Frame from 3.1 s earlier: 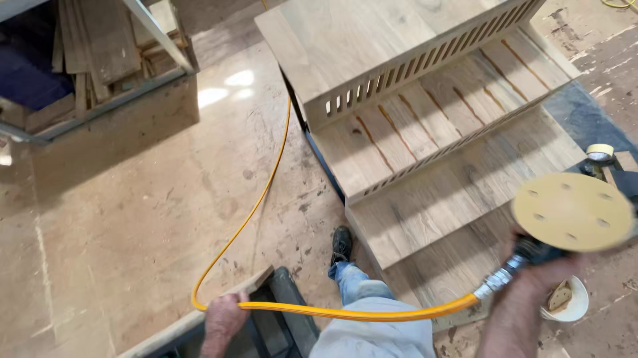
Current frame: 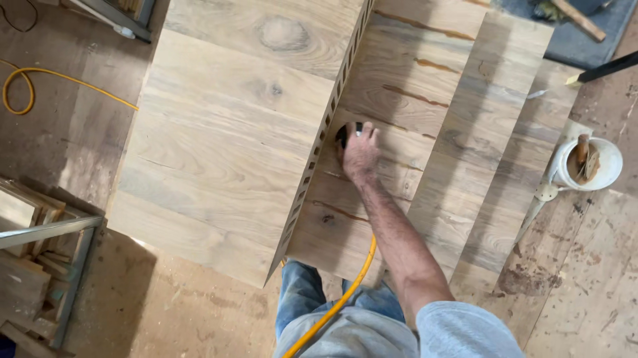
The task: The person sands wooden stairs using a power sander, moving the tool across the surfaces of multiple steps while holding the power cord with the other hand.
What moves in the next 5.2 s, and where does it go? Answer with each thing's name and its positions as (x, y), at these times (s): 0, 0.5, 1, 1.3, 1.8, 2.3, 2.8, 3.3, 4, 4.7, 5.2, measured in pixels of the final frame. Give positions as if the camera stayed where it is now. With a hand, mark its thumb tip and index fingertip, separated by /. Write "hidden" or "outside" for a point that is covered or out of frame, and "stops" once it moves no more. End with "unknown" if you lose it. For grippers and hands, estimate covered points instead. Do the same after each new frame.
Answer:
blue pneumatic orbital sander: (352, 136) (431, 150) (489, 201) (464, 246) (537, 230) (383, 110) (237, 276) (233, 285) (115, 243) (196, 279) (215, 284)
orange air hose: (344, 298) (316, 288) (345, 319) (371, 357) outside outside outside outside outside outside outside
right hand: (339, 145)/(351, 129) (426, 145)/(453, 140) (520, 220)/(503, 185) (510, 254)/(493, 217) (590, 287)/(556, 203) (377, 110)/(380, 106) (243, 289)/(215, 271) (234, 299)/(220, 285) (111, 255)/(89, 240) (202, 292)/(182, 279) (220, 295)/(205, 285)

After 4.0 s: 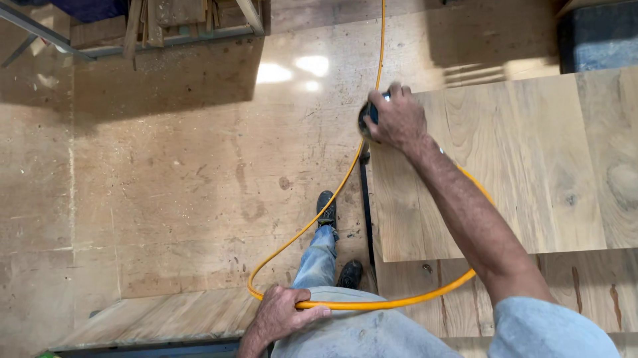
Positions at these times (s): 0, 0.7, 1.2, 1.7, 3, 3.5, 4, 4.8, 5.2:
blue pneumatic orbital sander: (379, 117) (386, 203) (396, 224) (378, 124) (397, 202) (375, 101) (383, 173) (399, 211) (385, 150)
orange air hose: (314, 305) (329, 348) (333, 348) (316, 310) (339, 341) (316, 302) (331, 333) (341, 354) (331, 313)
left hand: (328, 312)/(296, 312) outside/(323, 350) outside/(326, 354) (331, 323)/(299, 316) outside/(329, 344) (333, 313)/(302, 310) (348, 349)/(322, 334) outside/(335, 357) (351, 328)/(320, 317)
right hand: (364, 118)/(375, 96) (375, 213)/(380, 191) (386, 231)/(391, 216) (365, 128)/(371, 104) (386, 207)/(392, 194) (362, 102)/(372, 81) (372, 178)/(378, 159) (390, 218)/(395, 205) (375, 156)/(381, 137)

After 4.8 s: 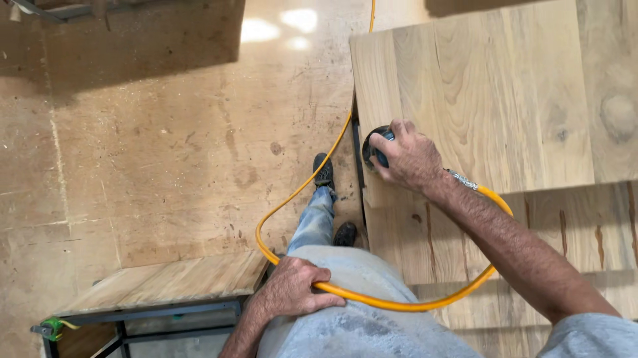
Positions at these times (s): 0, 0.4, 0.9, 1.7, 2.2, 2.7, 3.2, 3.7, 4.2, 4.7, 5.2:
blue pneumatic orbital sander: (382, 148) (367, 84) (359, 36) (394, 180) (386, 79) (379, 37) (401, 154) (402, 113) (378, 20) (389, 92) (430, 169)
orange air hose: (324, 286) (313, 248) (301, 242) (337, 286) (319, 249) (312, 236) (337, 283) (332, 265) (305, 225) (331, 253) (352, 286)
left hand: (342, 304)/(319, 290) (333, 261)/(303, 254) (321, 254)/(288, 251) (354, 307)/(326, 291) (339, 266)/(308, 256) (331, 250)/(301, 245) (353, 302)/(325, 287) (349, 282)/(321, 270) (327, 240)/(297, 237) (350, 268)/(323, 258) (368, 308)/(340, 290)
right hand: (373, 156)/(377, 141) (356, 92)/(363, 70) (346, 44)/(352, 13) (385, 190)/(388, 177) (374, 85)/(384, 64) (366, 38)/(376, 7) (391, 164)/(398, 147) (391, 120)/(401, 101) (367, 22)/outside (380, 102)/(386, 80) (419, 177)/(426, 162)

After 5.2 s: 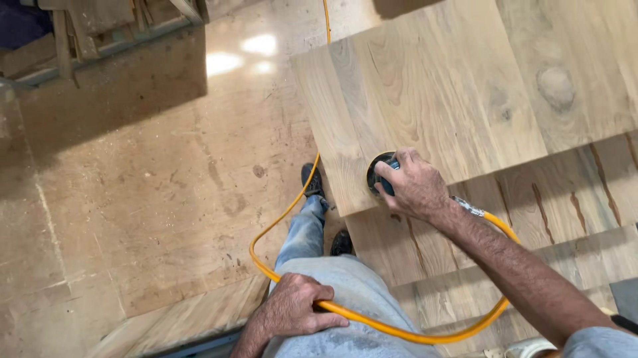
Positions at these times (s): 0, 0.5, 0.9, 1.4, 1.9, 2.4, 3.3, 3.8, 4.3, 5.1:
blue pneumatic orbital sander: (387, 175) (350, 67) (343, 39) (386, 140) (384, 117) (351, 32) (418, 173) (380, 70) (380, 26) (442, 142)
orange air hose: (329, 305) (296, 236) (298, 218) (335, 271) (329, 260) (303, 209) (344, 290) (277, 215) (174, 119) (243, 108)
left hand: (346, 325)/(318, 311) (315, 242)/(288, 245) (315, 229)/(288, 231) (353, 287)/(328, 276) (346, 275)/(316, 266) (323, 223)/(293, 219) (360, 311)/(336, 295) (295, 234)/(262, 226) (163, 119)/(138, 110) (254, 113)/(230, 101)
right hand: (379, 184)/(382, 169) (340, 75)/(344, 54) (330, 45)/(337, 21) (375, 151)/(379, 133) (372, 124)/(380, 107) (339, 36)/(344, 11) (408, 181)/(418, 168) (365, 68)/(374, 47) (360, 29)/(384, 5) (433, 135)/(454, 130)

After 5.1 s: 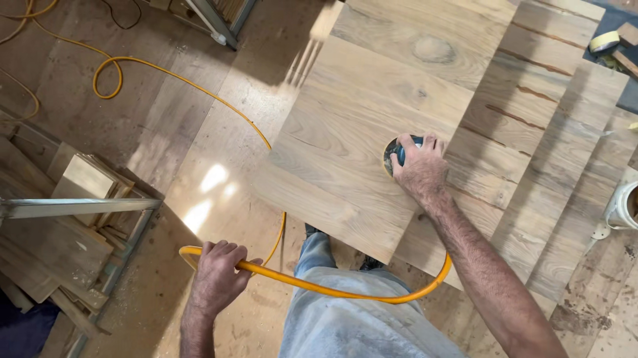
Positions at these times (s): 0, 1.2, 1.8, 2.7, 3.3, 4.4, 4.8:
blue pneumatic orbital sander: (403, 156) (374, 135) (333, 119) (409, 147) (291, 100) (322, 138) (331, 153)
orange air hose: (254, 267) (286, 257) (323, 296) (394, 292) (314, 269) (373, 307) (418, 290)
left hand: (263, 261)/(240, 270) (298, 252)/(275, 261) (350, 302)/(314, 310) (413, 298)/(385, 296) (337, 269)/(312, 282) (393, 306)/(372, 314) (430, 294)/(416, 296)
right hand: (391, 157)/(402, 142) (367, 142)/(369, 128) (323, 125)/(322, 110) (403, 154)/(403, 138) (283, 109)/(281, 89) (312, 147)/(310, 127) (326, 166)/(319, 149)

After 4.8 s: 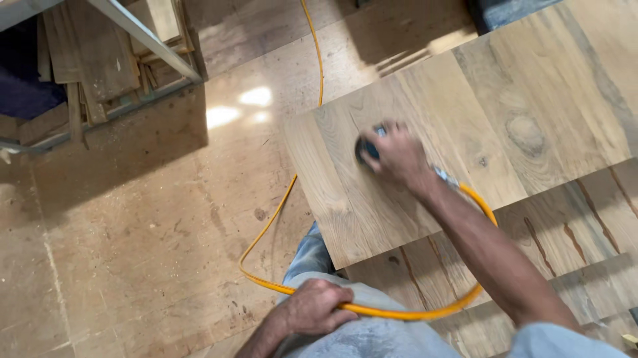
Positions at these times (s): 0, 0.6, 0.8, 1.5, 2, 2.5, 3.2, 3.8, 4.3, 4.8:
blue pneumatic orbital sander: (373, 146) (416, 152) (392, 99) (459, 173) (410, 65) (467, 160) (419, 55) (479, 164) (425, 53) (485, 172)
orange air hose: (349, 307) (343, 290) (328, 261) (353, 306) (337, 242) (376, 310) (337, 242) (304, 271) (344, 240) (308, 267)
left hand: (356, 318)/(343, 310) (351, 305)/(331, 294) (336, 272)/(318, 266) (359, 315)/(341, 309) (349, 253)/(329, 251) (382, 322)/(369, 313) (345, 253)/(327, 251) (360, 313)/(357, 308) (353, 248)/(337, 250) unknown
right hand: (360, 153)/(366, 136) (402, 153)/(417, 137) (379, 102)/(393, 80) (446, 176)/(466, 161) (397, 66)/(412, 44) (454, 164)/(471, 147) (404, 55)/(421, 33) (464, 164)/(484, 148) (412, 58)/(427, 33) (469, 173)/(490, 158)

